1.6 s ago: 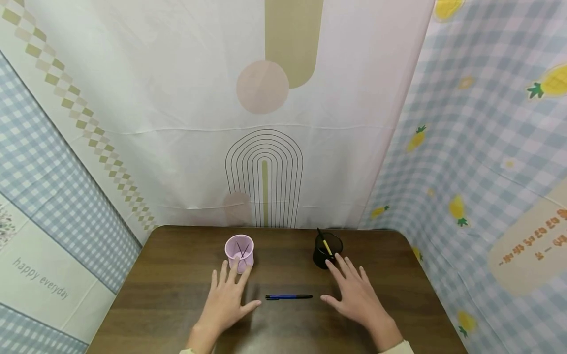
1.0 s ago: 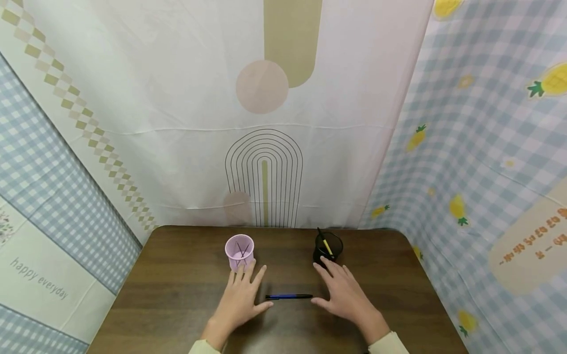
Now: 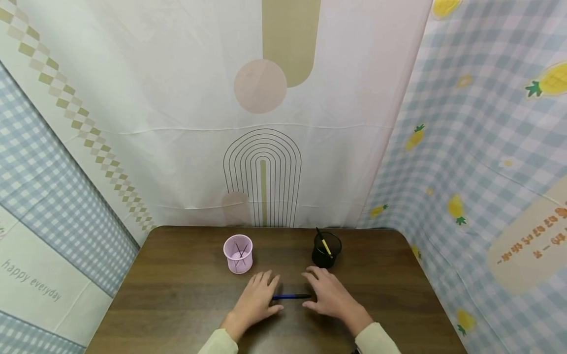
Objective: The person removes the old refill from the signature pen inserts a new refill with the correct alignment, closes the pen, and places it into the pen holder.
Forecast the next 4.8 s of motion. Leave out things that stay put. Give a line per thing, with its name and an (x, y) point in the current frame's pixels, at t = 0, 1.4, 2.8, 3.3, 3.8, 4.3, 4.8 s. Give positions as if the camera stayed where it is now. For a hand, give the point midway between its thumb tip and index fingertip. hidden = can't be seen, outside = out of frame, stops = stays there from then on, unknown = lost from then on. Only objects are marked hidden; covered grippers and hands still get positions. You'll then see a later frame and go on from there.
blue pen barrel: (282, 297) (288, 296) (288, 294) (289, 286) (290, 274) (291, 266) (292, 259)
black pen grip with refill: (303, 296) (299, 296) (300, 293) (301, 285) (302, 274) (303, 265) (304, 259)
left hand: (283, 290) (286, 298) (283, 291) (282, 285) (281, 274) (284, 264) (287, 257)
right hand: (304, 287) (297, 298) (300, 294) (301, 286) (302, 275) (303, 266) (306, 260)

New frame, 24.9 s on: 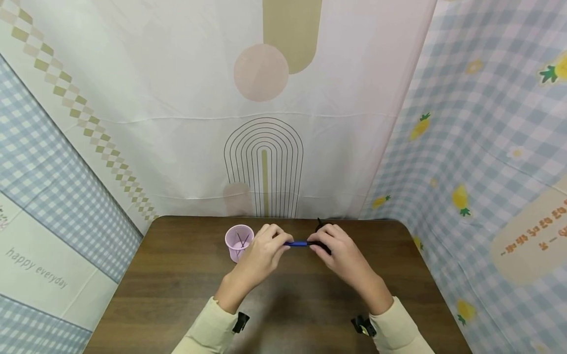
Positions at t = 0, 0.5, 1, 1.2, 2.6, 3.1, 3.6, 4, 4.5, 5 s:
blue pen barrel: (292, 243) (292, 243) (291, 243) (289, 243) (276, 242) (274, 246) (275, 256) (277, 264) (276, 277) (275, 285)
left hand: (293, 243) (292, 243) (291, 243) (290, 244) (277, 243) (275, 248) (278, 257) (280, 265) (276, 277) (276, 286)

